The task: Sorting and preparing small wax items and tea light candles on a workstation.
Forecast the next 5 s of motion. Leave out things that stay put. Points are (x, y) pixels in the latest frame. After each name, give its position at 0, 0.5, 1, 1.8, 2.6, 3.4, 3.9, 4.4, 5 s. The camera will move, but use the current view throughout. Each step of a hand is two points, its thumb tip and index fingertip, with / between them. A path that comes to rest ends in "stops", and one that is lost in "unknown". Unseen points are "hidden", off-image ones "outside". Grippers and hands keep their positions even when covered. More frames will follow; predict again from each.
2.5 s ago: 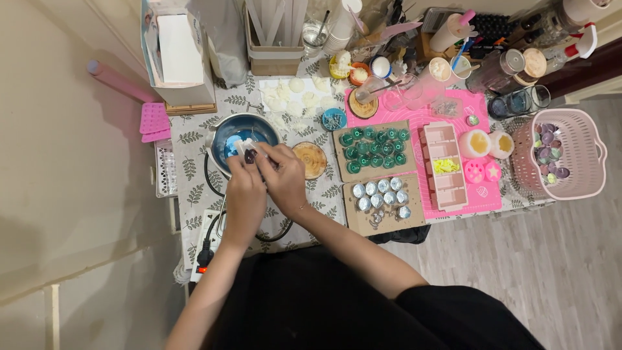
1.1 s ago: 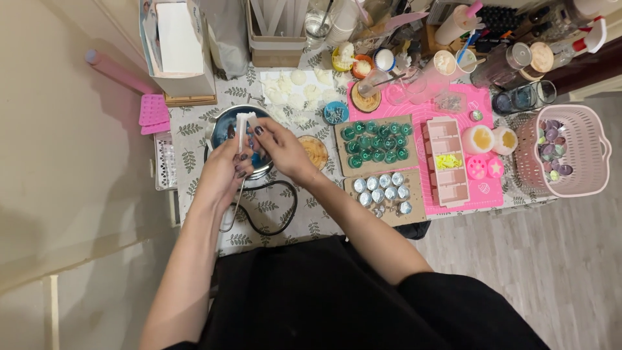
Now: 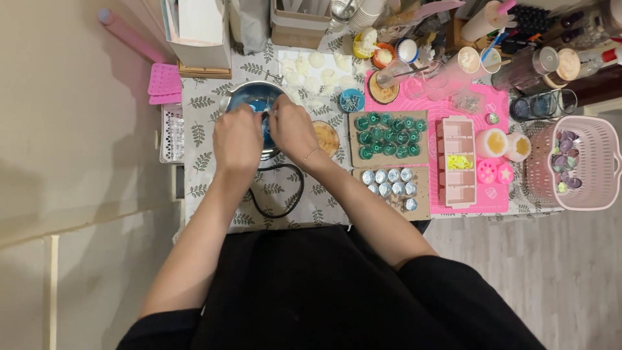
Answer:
left hand: (258, 114)/(251, 120) (256, 115)/(249, 115) (248, 118)/(243, 108) (173, 139)/(160, 125) (196, 159)/(189, 146) (242, 191)/(234, 181) (222, 153)/(226, 159) (253, 170)/(233, 115) (242, 161)/(199, 122)
right hand: (271, 113)/(278, 108) (273, 113)/(274, 112) (279, 118)/(271, 110) (256, 193)/(234, 179) (275, 132)/(276, 117) (337, 143)/(333, 138) (336, 141)/(327, 142) (257, 182)/(258, 140) (305, 158)/(304, 150)

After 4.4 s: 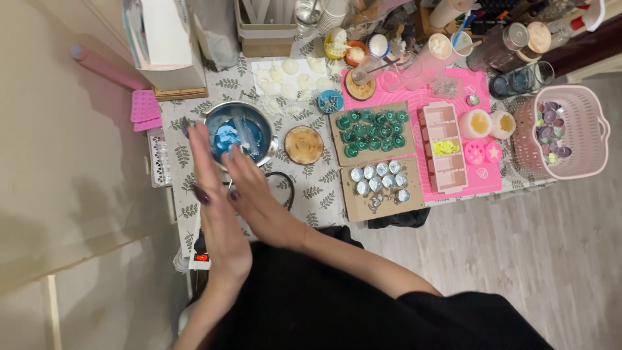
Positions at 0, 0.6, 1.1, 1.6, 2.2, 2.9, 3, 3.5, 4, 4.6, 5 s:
silver tea light cup: (403, 195) (403, 195) (403, 195) (403, 195) (403, 195) (403, 195) (403, 195) (403, 195) (403, 195) (415, 195) (414, 165)
left hand: (212, 190)/(189, 138) (216, 179)/(168, 147) (231, 214)/(192, 192) (229, 211)/(201, 192) (312, 168)/(314, 165) (348, 168)/(360, 171) (352, 176)/(371, 167) (378, 191)/(361, 177) (345, 206)/(334, 198) (348, 208)/(335, 199) (356, 211)/(340, 202)
right hand: (232, 199)/(228, 156) (290, 167)/(290, 158) (278, 169)/(275, 159) (279, 173)/(280, 170) (344, 162)/(345, 153) (431, 157)/(420, 158) (438, 155)/(423, 164) (476, 154)/(459, 156) (418, 202)/(425, 184) (416, 204)/(422, 191) (414, 170)/(422, 158)

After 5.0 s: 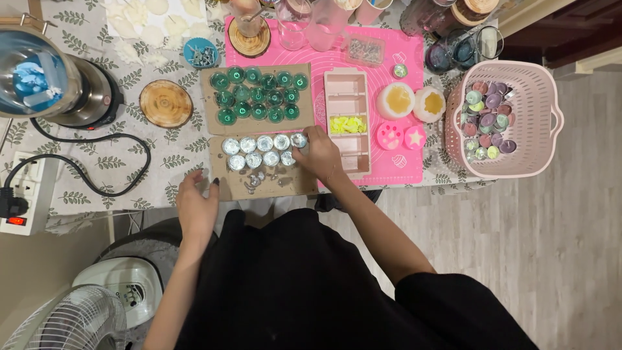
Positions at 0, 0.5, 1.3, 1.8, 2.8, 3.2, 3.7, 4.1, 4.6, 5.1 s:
silver tea light cup: (298, 141) (298, 138) (298, 141) (298, 141) (287, 140) (251, 126) (252, 134) (144, 127) outside outside
left hand: (214, 186)/(199, 173) (210, 185)/(195, 173) (209, 177)/(196, 161) (211, 162)/(206, 152) (168, 155)/(173, 146) (210, 134)/(225, 121) (235, 134)/(252, 110) (127, 140)/(148, 122) outside outside
right hand: (296, 148)/(306, 134) (300, 148)/(310, 131) (309, 153)/(310, 140) (309, 150)/(309, 136) (291, 133)/(292, 131) (255, 118)/(254, 110) (252, 125)/(246, 108) (223, 106)/(225, 103) outside outside

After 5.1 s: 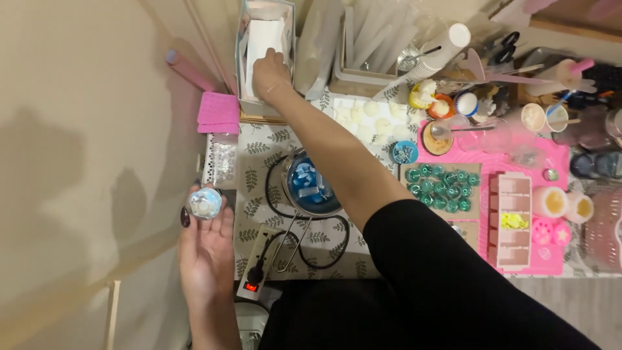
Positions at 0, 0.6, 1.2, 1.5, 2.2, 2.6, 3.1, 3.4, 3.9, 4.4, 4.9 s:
silver tea light cup: (205, 203) (226, 178) (215, 175) (233, 174) hidden hidden hidden hidden hidden hidden hidden
white paper tissue: (264, 44) (263, 46) (262, 29) (270, 36) (411, 232) (569, 298) outside outside outside (602, 345) (581, 336)
left hand: (186, 219)/(196, 190) (205, 187)/(218, 161) (198, 186)/(212, 162) (213, 186)/(227, 160) (365, 225)/(380, 212) (490, 265)/(495, 259) (570, 304)/(573, 304) (593, 319)/(593, 314) (600, 349)/(583, 319) (544, 333)/(529, 295) (515, 298)/(514, 284)
right hand: (265, 80)/(264, 72) (263, 79)/(245, 49) (263, 58)/(253, 41) (302, 61)/(292, 42) (420, 227)/(419, 217) (560, 287)/(567, 275) outside outside outside (603, 336)/(601, 319) (568, 318)/(577, 308)

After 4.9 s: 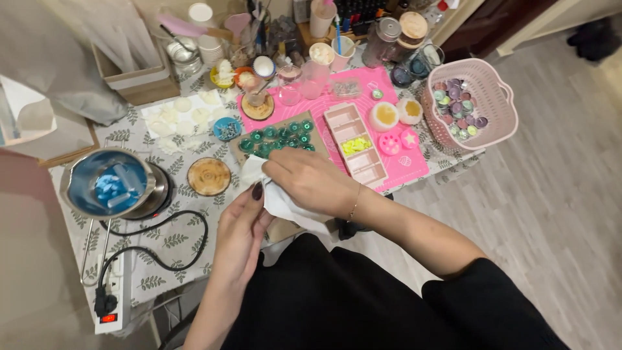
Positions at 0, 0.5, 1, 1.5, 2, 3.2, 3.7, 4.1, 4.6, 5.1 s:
silver tea light cup: hidden (253, 183) (248, 184) hidden hidden hidden (256, 196) (255, 196) (256, 201) (257, 213)
white paper tissue: (277, 194) (259, 182) (251, 174) (233, 175) (237, 182) (242, 182) (227, 171) (236, 174) (243, 174) (272, 193)
left hand: (255, 194)/(269, 185) (237, 184)/(257, 178) (234, 184)/(260, 181) (235, 188)/(258, 191) (243, 196)/(258, 191) (243, 191)/(264, 192) (241, 194)/(258, 192) (236, 193)/(255, 187) (238, 195)/(259, 192) (241, 211)/(259, 208)
right hand: (276, 186)/(271, 173) (267, 171)/(257, 163) (265, 169)/(260, 159) (257, 184)/(244, 173) (253, 191)/(240, 184) (256, 186)/(249, 176) (254, 190)/(237, 176) (253, 184)/(241, 174) (255, 186)/(248, 178) (288, 183)/(284, 177)

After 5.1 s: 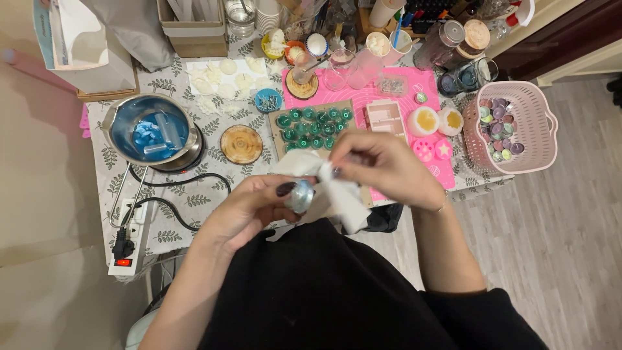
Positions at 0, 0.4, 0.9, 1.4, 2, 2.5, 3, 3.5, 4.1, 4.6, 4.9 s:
silver tea light cup: (300, 196) (289, 169) (290, 153) (312, 174) (312, 167) (329, 156) (312, 158) (296, 160) (301, 153) (308, 156) (314, 152)
white paper tissue: (323, 180) (321, 169) (312, 162) (305, 150) (322, 154) (298, 182) (294, 166) (276, 170) (284, 174) (293, 175) (285, 175)
left hand: (286, 192)/(301, 192) (280, 191)/(284, 151) (294, 176)/(270, 141) (311, 186)/(299, 166) (317, 186)/(295, 148) (254, 152)/(288, 159) (300, 188)/(303, 154) (279, 162)/(293, 148) stops
right hand: (341, 174)/(339, 167) (346, 146)/(329, 137) (312, 178)/(300, 159) (331, 170)/(313, 158) (321, 163)/(309, 142) (326, 157)/(319, 130) (302, 153)/(299, 129) (297, 156)/(293, 146) (295, 157)/(288, 136) (299, 158)/(295, 143) (298, 162)/(292, 130)

